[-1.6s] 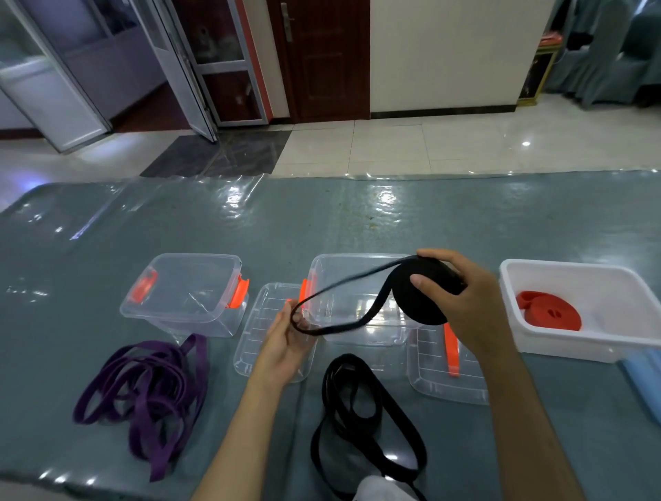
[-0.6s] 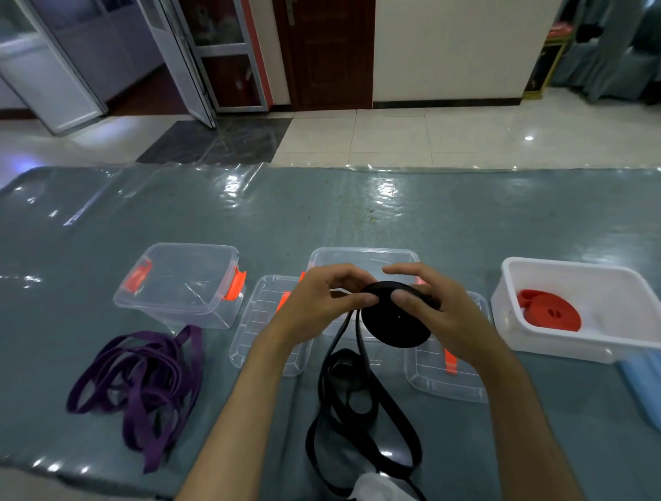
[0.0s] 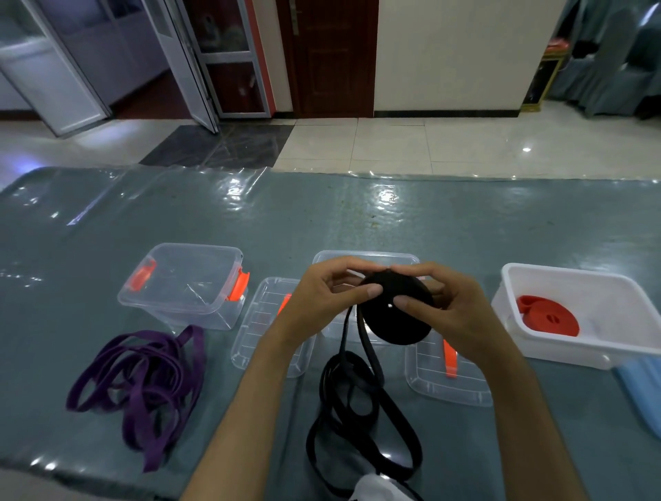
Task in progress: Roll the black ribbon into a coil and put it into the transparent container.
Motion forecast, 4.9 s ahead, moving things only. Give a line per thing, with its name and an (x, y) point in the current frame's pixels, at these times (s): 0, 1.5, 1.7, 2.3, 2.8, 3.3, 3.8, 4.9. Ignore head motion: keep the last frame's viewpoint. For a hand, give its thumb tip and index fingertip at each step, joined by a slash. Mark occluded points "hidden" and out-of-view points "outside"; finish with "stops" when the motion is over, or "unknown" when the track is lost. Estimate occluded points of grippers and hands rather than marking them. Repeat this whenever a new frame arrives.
black ribbon: (395, 308) (383, 326) (382, 320) (383, 324) (389, 332) (388, 330) (380, 308) (364, 309)
left hand: (376, 292)/(379, 271) (353, 308)/(353, 289) (353, 299)/(357, 281) (359, 303)/(350, 297) (359, 315)/(348, 314) (352, 322)/(347, 321) (344, 303)/(342, 304) (353, 301)/(351, 291)
right hand: (398, 302)/(395, 271) (383, 312)/(385, 278) (385, 307)/(395, 282) (381, 311)/(383, 274) (389, 320)/(402, 296) (393, 320)/(412, 301) (388, 297)/(408, 285) (371, 303)/(380, 306)

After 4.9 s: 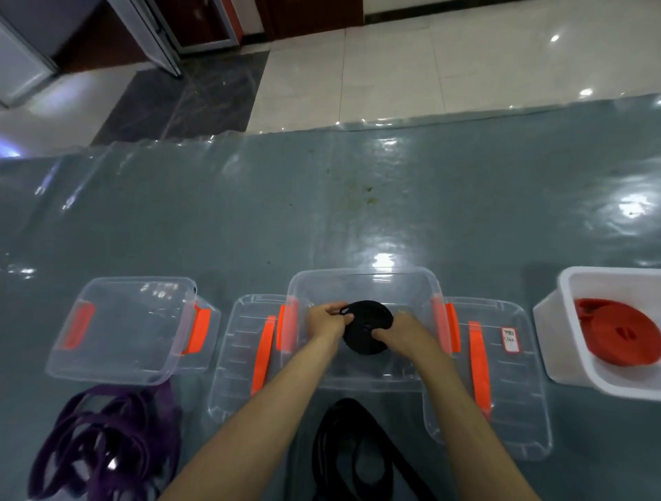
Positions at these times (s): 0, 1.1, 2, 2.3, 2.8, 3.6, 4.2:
black ribbon: (367, 326) (356, 400) stops
black ribbon: (359, 452) (359, 452) (367, 462) (358, 473) outside (363, 480) outside
left hand: (351, 322)/(347, 307) (326, 407)/(337, 397) (317, 471)/(309, 497) (308, 473)/(292, 434) outside/(344, 489) outside/(337, 500) outside
right hand: (374, 332)/(386, 330) (412, 434)/(405, 428) outside/(417, 495) outside/(392, 470) outside outside/(355, 484) outside

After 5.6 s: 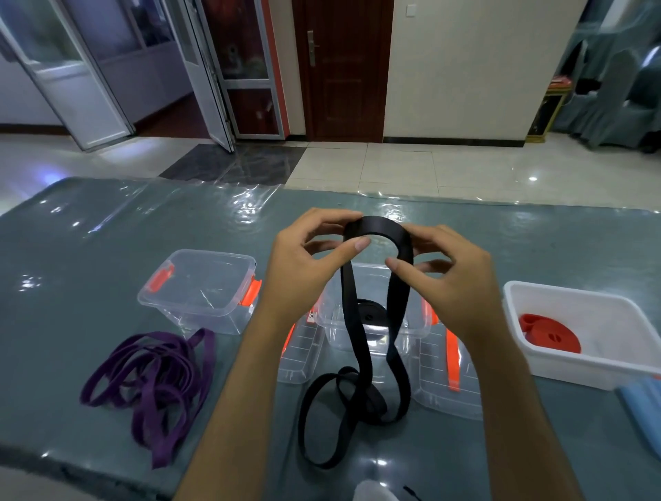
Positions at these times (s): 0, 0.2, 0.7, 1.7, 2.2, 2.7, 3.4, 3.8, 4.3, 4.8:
black ribbon: (365, 356) (363, 350) (369, 352) (347, 357) (355, 358) (323, 351) (378, 336) (355, 338) (359, 327) (363, 332)
left hand: (363, 240)/(358, 217) (367, 245)/(360, 221) (384, 251)/(386, 233) (350, 248)/(343, 204) (362, 249)/(363, 216) (350, 258)/(346, 247) (385, 262)/(380, 237) (386, 270)/(385, 246) (385, 279)/(387, 252) (386, 266)/(384, 230)
right hand: (392, 263)/(398, 226) (391, 267)/(397, 228) (397, 266)/(406, 222) (417, 267)/(415, 252) (400, 259)/(389, 246) (399, 257)/(399, 246) (411, 247)/(396, 227) (400, 244)/(384, 229) (407, 257)/(405, 242) (402, 250)/(400, 248)

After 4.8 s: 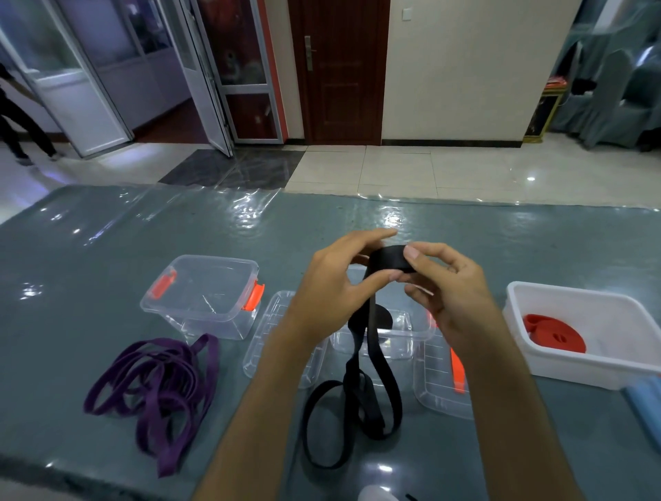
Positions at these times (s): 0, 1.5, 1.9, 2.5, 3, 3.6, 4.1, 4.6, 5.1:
black ribbon: (371, 336) (370, 295) (368, 297) (376, 293) (400, 243) (407, 236) (401, 236) (395, 250) (391, 252)
left hand: (393, 270)/(390, 234) (383, 245)/(374, 211) (387, 240)/(389, 218) (390, 240)/(380, 222) (391, 245)/(385, 221) (392, 245)/(391, 217) (385, 242)/(384, 217) (393, 250)/(379, 212) (388, 266)/(377, 246)
right hand: (408, 253)/(406, 252) (403, 247)/(402, 236) (409, 245)/(415, 228) (410, 241)/(417, 217) (415, 240)/(425, 218) (426, 227)/(425, 225) (415, 244)/(416, 230) (407, 251)/(425, 252) (406, 251)/(405, 221)

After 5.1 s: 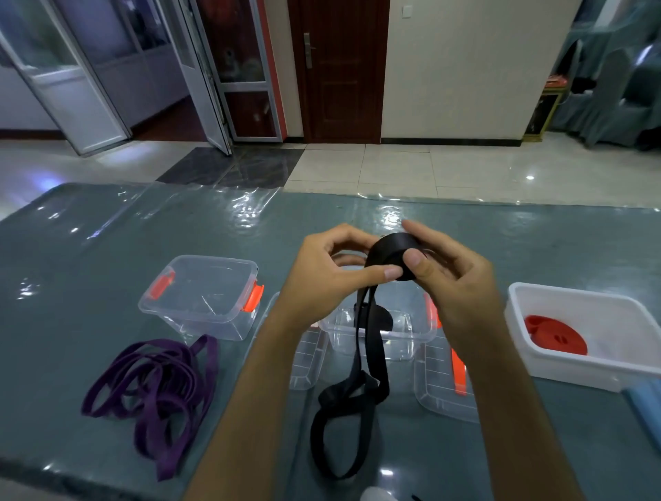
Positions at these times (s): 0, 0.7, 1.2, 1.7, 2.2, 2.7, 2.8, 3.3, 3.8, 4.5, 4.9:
black ribbon: (393, 255) (403, 259) (402, 259) (400, 263) (405, 255) (403, 260) (404, 259) (406, 249) (393, 250) (409, 242) (411, 248)
left hand: (390, 269)/(379, 249) (395, 267)/(375, 237) (393, 263)/(386, 237) (394, 251)/(377, 225) (389, 257)/(386, 232) (393, 257)/(391, 227) (395, 257)/(387, 231) (394, 248)/(391, 227) (383, 259)/(378, 227) (392, 252)/(388, 212) (393, 257)/(389, 220)
right hand: (409, 255)/(408, 223) (427, 268)/(430, 228) (418, 271)/(425, 248) (414, 270)/(432, 260) (414, 256)/(425, 231) (412, 267)/(431, 251) (414, 266)/(435, 247) (419, 248)/(441, 215) (408, 256)/(416, 237) (418, 249)/(435, 223) (425, 251)/(439, 236)

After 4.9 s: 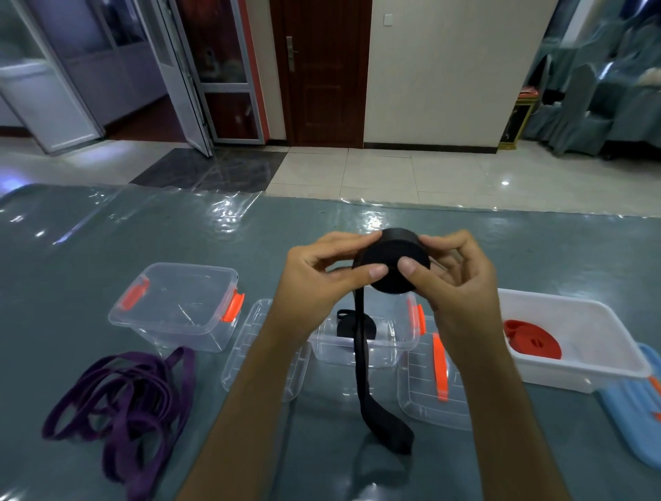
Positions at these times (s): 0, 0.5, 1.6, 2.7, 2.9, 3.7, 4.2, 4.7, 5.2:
black ribbon: (395, 260) (381, 264) (381, 268) (393, 285) (384, 287) (384, 311) (399, 301) (397, 299) (374, 296)
left hand: (376, 269)/(372, 231) (368, 256)/(363, 231) (359, 259)/(357, 239) (374, 283)/(364, 255) (363, 286)/(356, 252) (363, 288)/(361, 270) (374, 290)/(373, 271) (372, 302)/(374, 266) (356, 287)/(347, 268)
right hand: (408, 264)/(422, 248) (396, 271)/(412, 250) (400, 269)/(413, 249) (411, 283)/(417, 248) (401, 293)/(409, 271) (407, 316)/(427, 301) (420, 305)/(432, 277) (419, 304)/(425, 279) (386, 303)/(406, 277)

